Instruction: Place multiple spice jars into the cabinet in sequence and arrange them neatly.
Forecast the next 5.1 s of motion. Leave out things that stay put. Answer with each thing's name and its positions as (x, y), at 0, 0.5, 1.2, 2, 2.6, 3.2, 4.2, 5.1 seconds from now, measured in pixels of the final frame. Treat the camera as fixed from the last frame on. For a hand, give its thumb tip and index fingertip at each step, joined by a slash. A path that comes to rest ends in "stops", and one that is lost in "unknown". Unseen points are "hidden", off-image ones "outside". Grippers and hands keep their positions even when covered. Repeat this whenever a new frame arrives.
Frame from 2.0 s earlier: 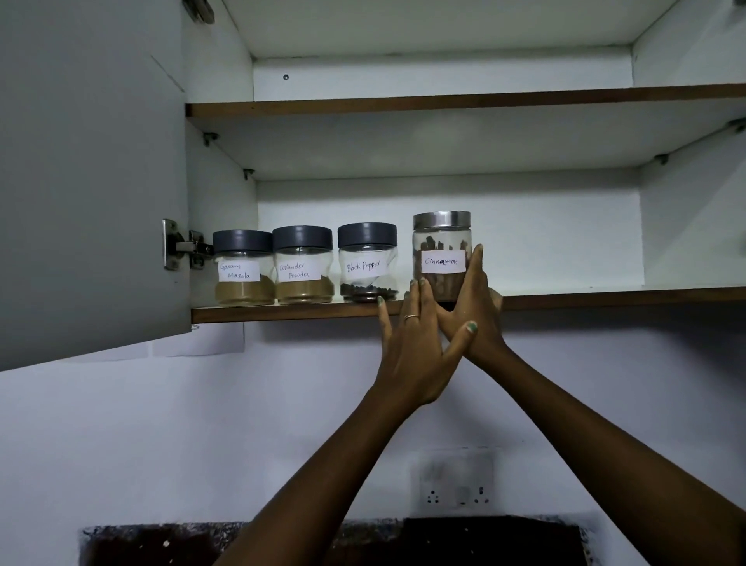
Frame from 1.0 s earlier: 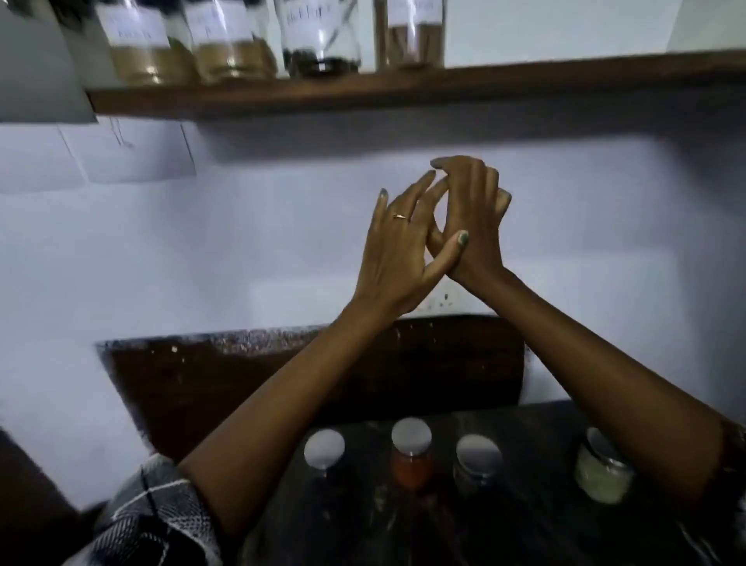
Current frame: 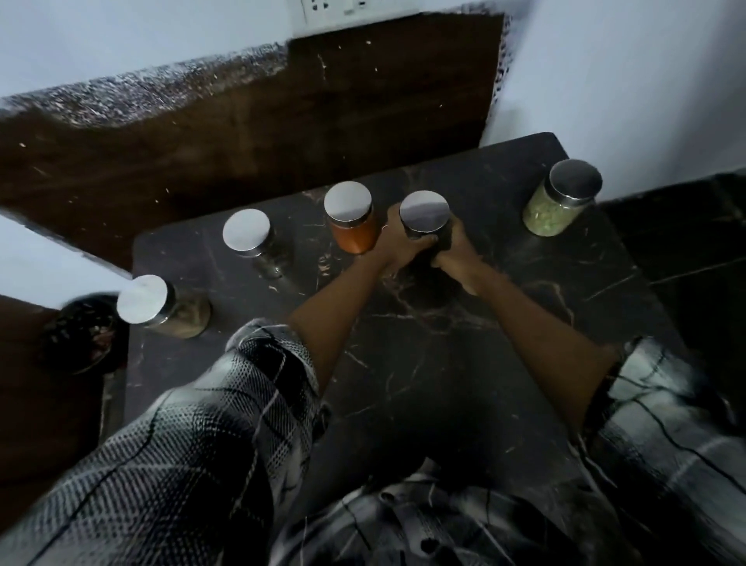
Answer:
black pepper jar with steel lid: (424, 228) (418, 192) outside hidden hidden hidden hidden hidden
left hand: (434, 242)/(402, 205) (430, 194)/(394, 167) outside unknown
right hand: (435, 265)/(444, 215) (433, 206)/(443, 177) outside unknown

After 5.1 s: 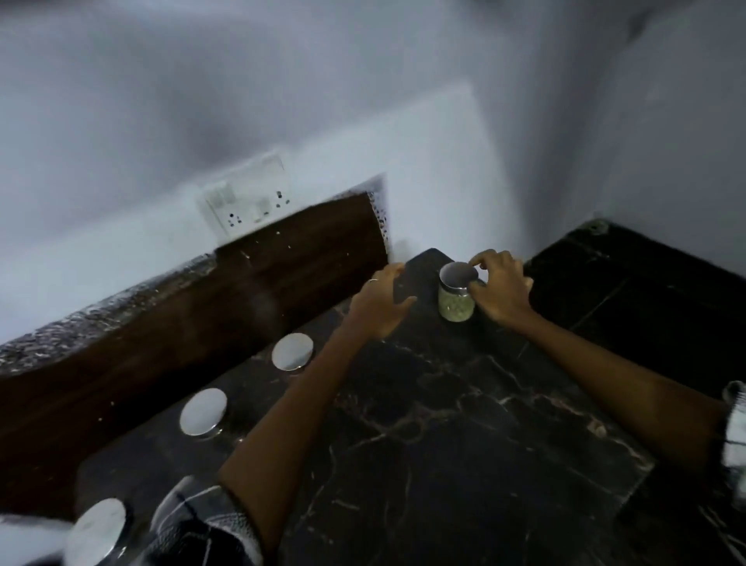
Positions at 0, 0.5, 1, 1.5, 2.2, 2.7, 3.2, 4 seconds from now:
fennel jar with steel lid: (457, 293) (460, 287) (454, 297) (392, 244) outside outside outside outside
left hand: (415, 296)/(401, 262) (468, 311)/(432, 282) (461, 309)/(434, 289) (399, 257)/(367, 238) outside outside outside outside
right hand: (472, 278)/(473, 262) (473, 320)/(477, 286) (466, 318)/(469, 289) (397, 262)/(408, 233) (121, 19)/outside outside outside outside

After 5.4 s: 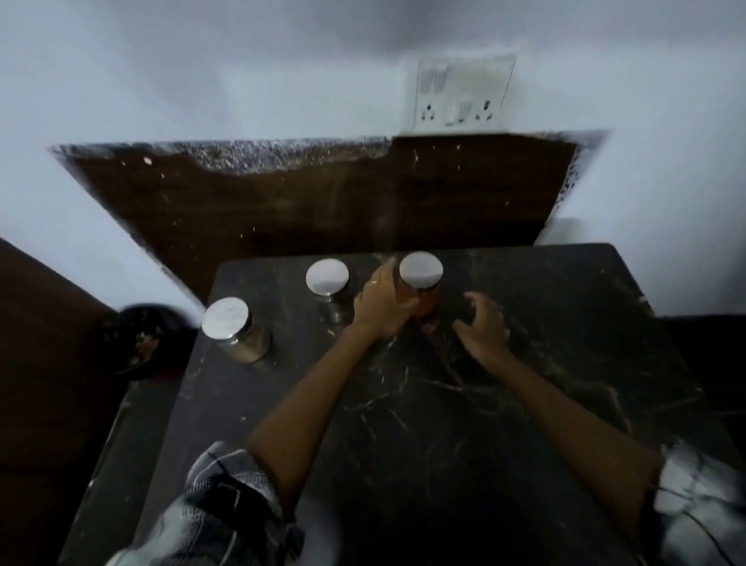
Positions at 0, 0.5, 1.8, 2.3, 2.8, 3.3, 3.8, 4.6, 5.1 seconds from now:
red chilli powder jar with steel lid: (421, 285) (419, 286) (457, 98) outside hidden hidden hidden hidden hidden
left hand: (418, 298)/(390, 255) (427, 315)/(392, 278) (470, 69)/(440, 66) unknown
right hand: (454, 321)/(466, 293) (428, 327)/(448, 284) (496, 162)/(505, 87) outside unknown

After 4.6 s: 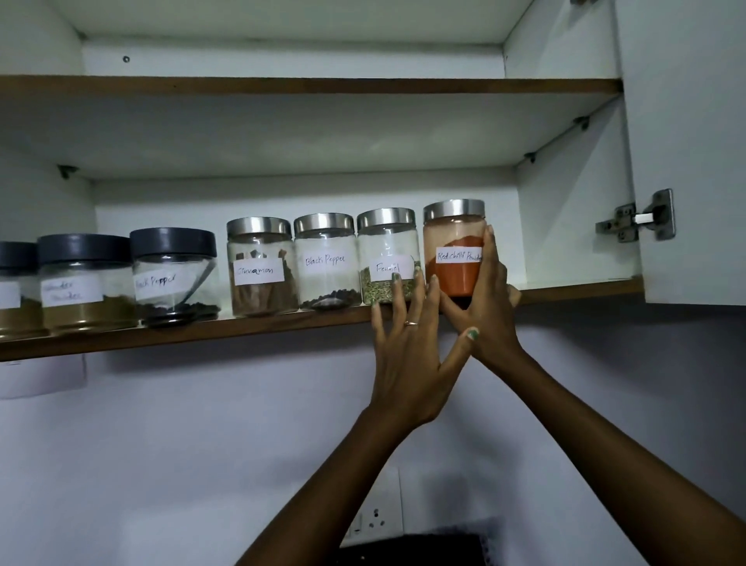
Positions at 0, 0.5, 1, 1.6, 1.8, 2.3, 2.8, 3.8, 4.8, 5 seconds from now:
cinnamon jar with steel lid: outside outside outside outside outside outside outside (138, 456) (198, 354) (236, 340)
left hand: (475, 326)/(436, 265) (474, 334)/(436, 274) (331, 522)/(321, 451) outside outside outside outside (162, 414)/(181, 415) (210, 324)/(258, 324) (238, 321)/(270, 302)
right hand: (425, 285)/(483, 229) (428, 293)/(479, 246) (389, 496)/(405, 449) outside outside outside outside (185, 490)/(229, 421) (210, 412)/(239, 368) (208, 410)/(295, 335)

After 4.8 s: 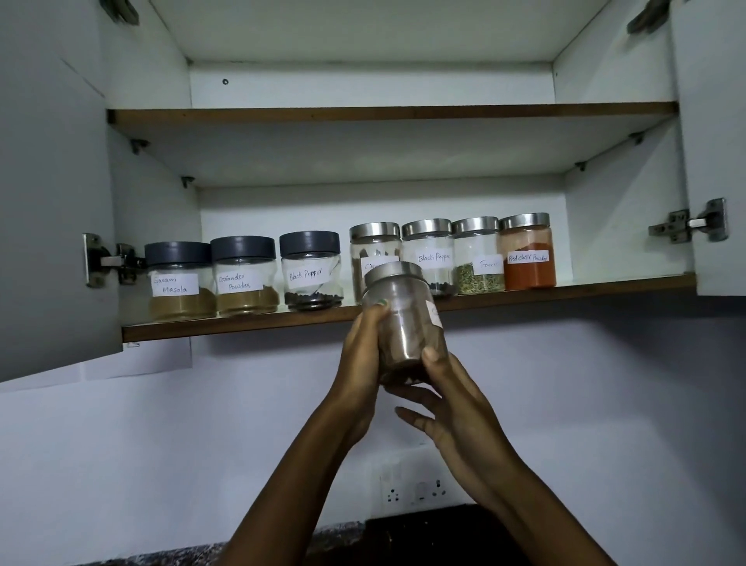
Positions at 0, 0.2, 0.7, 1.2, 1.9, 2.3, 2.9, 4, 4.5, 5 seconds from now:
cinnamon jar with steel lid: (404, 323) (426, 315) (562, 288) (623, 237) (579, 248) stops
cloves jar with steel lid: outside outside outside outside outside outside outside outside outside (412, 483)
left hand: (389, 304)/(410, 307) (406, 303)/(416, 290) (587, 331)/(524, 276) (656, 279)/(600, 232) (607, 300)/(581, 252) (609, 343)/(591, 298) outside outside outside (420, 479)/(392, 458)
right hand: (425, 362)/(404, 338) (416, 362)/(447, 314) (542, 335)/(586, 279) (603, 278)/(641, 235) (572, 291)/(619, 245) (593, 334)/(619, 299) outside outside outside (396, 542)/(436, 461)

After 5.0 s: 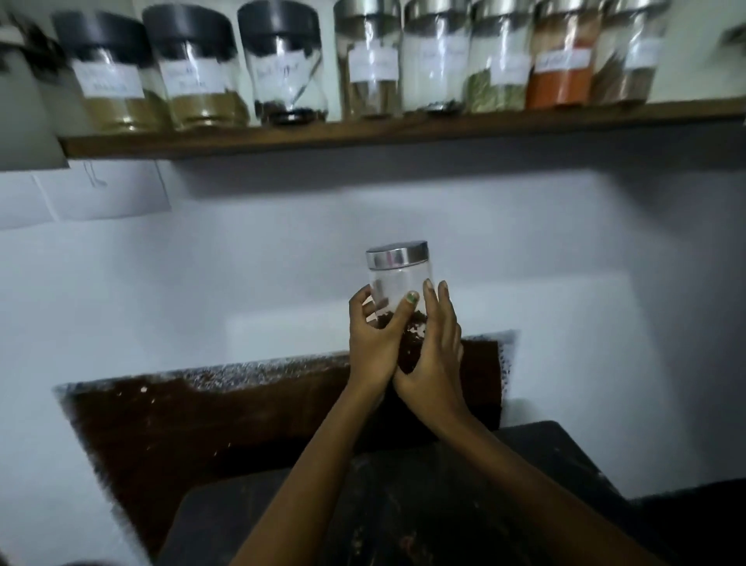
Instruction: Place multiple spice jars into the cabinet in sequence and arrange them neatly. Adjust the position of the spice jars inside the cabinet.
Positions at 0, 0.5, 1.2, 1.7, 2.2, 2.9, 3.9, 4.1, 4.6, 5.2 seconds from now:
cloves jar with steel lid: (403, 301) (502, 183) (570, 134) outside outside (702, 43) hidden hidden hidden hidden
left hand: (411, 296)/(384, 281) (496, 211)/(462, 174) (556, 173)/(519, 119) outside/(716, 27) (704, 125)/(705, 39) (678, 139)/(685, 61) (442, 111)/(461, 7) (331, 103)/(332, 6) (89, 68)/(101, 13) (86, 10)/(108, 10)
right hand: (386, 346)/(428, 280) (459, 237)/(542, 166) (567, 173)/(613, 104) (693, 99)/outside (694, 52)/outside (683, 76)/outside (463, 77)/(455, 50) (342, 79)/(337, 50) (130, 87)/(119, 43) (193, 15)/(171, 6)

